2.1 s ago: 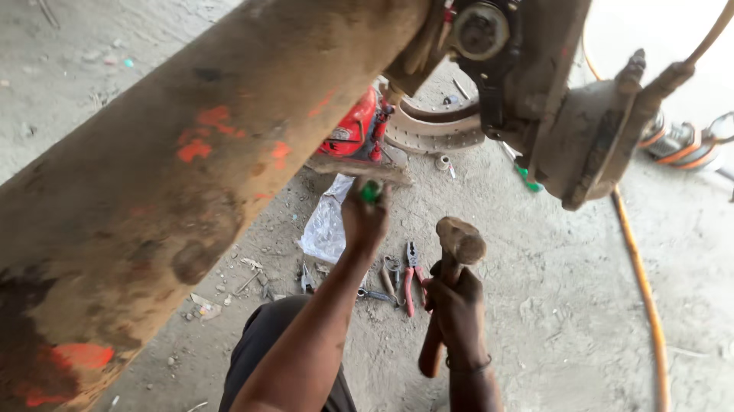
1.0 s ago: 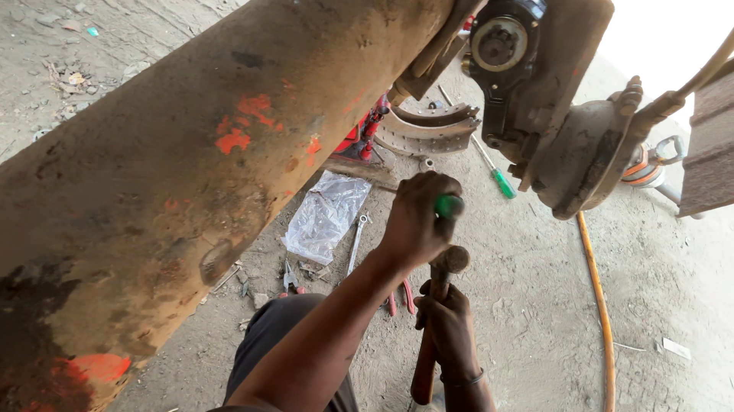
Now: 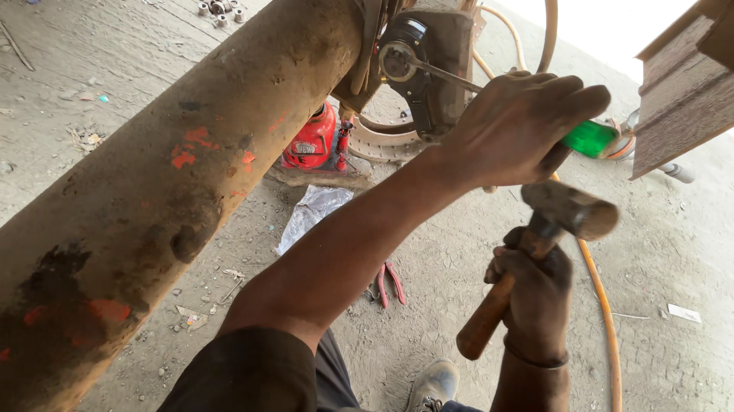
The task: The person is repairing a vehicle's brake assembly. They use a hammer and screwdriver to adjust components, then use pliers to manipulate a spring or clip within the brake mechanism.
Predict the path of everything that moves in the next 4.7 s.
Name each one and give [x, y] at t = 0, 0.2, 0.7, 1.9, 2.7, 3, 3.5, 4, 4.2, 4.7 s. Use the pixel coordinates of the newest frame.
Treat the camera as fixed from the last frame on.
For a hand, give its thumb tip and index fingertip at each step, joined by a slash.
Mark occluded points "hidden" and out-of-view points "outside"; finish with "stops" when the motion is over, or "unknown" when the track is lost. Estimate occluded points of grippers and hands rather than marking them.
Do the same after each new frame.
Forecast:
hammer with wooden handle: [528, 254] [583, 257] [684, 200] [672, 277] [578, 246] [392, 279] [341, 328] [378, 311] stops
green-handled screwdriver: [513, 104] [517, 97] [526, 78] [520, 79] [400, 104] [353, 218] [291, 249] stops
left hand: [571, 129]/[591, 111] [579, 132]/[590, 93] [601, 105]/[597, 78] [593, 98]/[591, 73] [427, 105]/[417, 101] [358, 218]/[352, 210] [393, 190]/[369, 160] [456, 125]/[429, 118] [451, 122]/[427, 122] [447, 119]/[432, 129]
right hand: [504, 254]/[506, 243] [548, 260]/[557, 246] [651, 214]/[649, 205] [681, 239]/[706, 251] [560, 249]/[560, 230] [378, 277]/[375, 276] [348, 356]/[337, 339] [524, 189]/[514, 190] [514, 113]/[553, 103] [497, 114]/[548, 83]

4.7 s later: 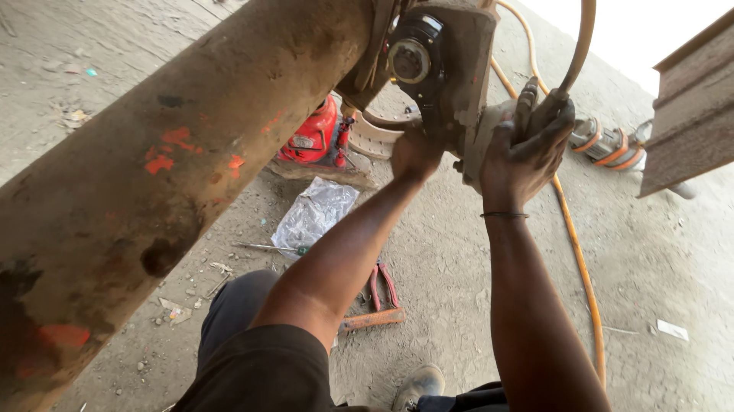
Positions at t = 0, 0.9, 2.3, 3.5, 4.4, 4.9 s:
black slack adjuster lever: [419, 76] [405, 69] [404, 70] [405, 69] [400, 80] [389, 86]
left hand: [456, 125]/[438, 134] [386, 99]/[379, 80] [401, 95]/[378, 64] [408, 79]/[398, 40] [396, 114]/[381, 59] [417, 157]/[412, 117]
right hand: [511, 126]/[569, 98] [517, 132]/[569, 96] [514, 129]/[569, 96] [505, 136]/[563, 107] [502, 136]/[563, 109] [516, 146]/[570, 104]

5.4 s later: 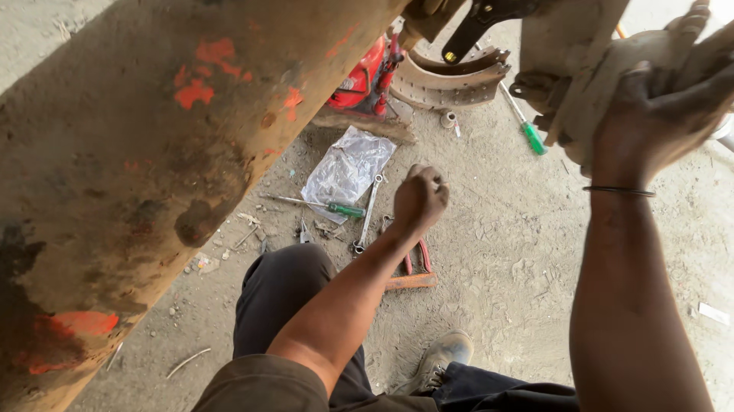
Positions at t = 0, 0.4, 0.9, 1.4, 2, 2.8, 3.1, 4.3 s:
left hand: [444, 185]/[439, 183] [475, 192]/[471, 192] [477, 183]/[473, 184] [486, 174]/[480, 174] [475, 161]/[469, 163] [471, 167]/[471, 169] [472, 168]/[472, 167] [463, 173]/[458, 173]
right hand: [643, 96]/outside [608, 93]/[651, 61] [455, 169]/[475, 153] [622, 92]/[663, 60] [677, 82]/outside unknown

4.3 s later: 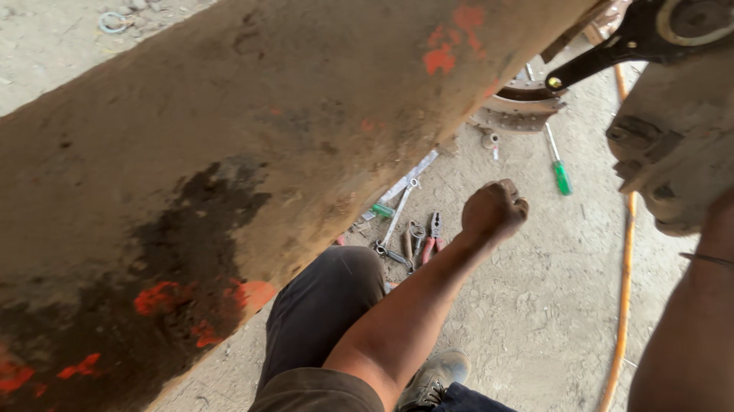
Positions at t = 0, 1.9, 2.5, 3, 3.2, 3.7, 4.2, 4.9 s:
black slack adjuster lever: [645, 34] hidden [606, 105] [564, 78] [562, 63] [587, 80] [615, 82] [606, 70]

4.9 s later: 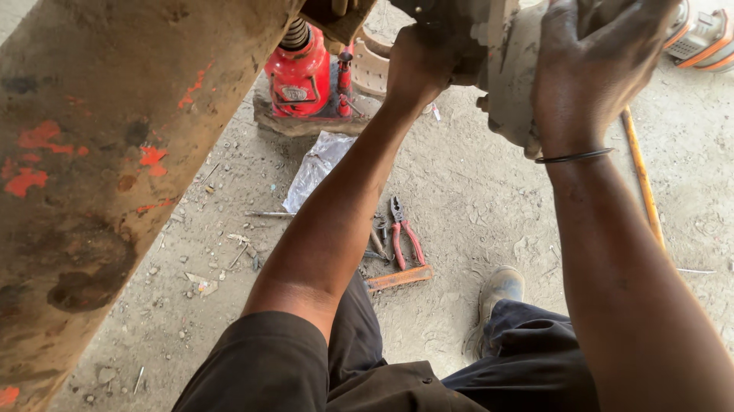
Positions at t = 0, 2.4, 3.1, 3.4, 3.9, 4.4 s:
black slack adjuster lever: [436, 14] hidden hidden [455, 48] [448, 47] [448, 47]
short metal clevis pin: [384, 235] hidden hidden hidden hidden [373, 114]
right hand: [572, 34]/[611, 2] [394, 162]/[393, 160] [374, 239]/[368, 238] [377, 237]/[371, 238] [380, 186]/[377, 185] [399, 92]/[393, 113]

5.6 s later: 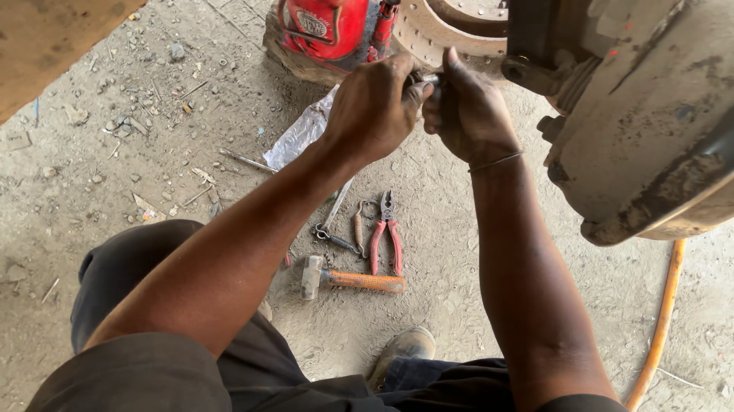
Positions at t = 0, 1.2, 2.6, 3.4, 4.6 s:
short metal clevis pin: [427, 80] [440, 73] [494, 77] [497, 85] hidden
left hand: [428, 85]/[417, 80] [436, 81]/[415, 80] [482, 88]/[475, 68] [494, 99]/[483, 103] [532, 82]/[536, 82]
right hand: [455, 57]/[436, 70] [475, 57]/[459, 63] [464, 64]/[447, 72] [540, 96]/[493, 94] [539, 78]/[503, 59]

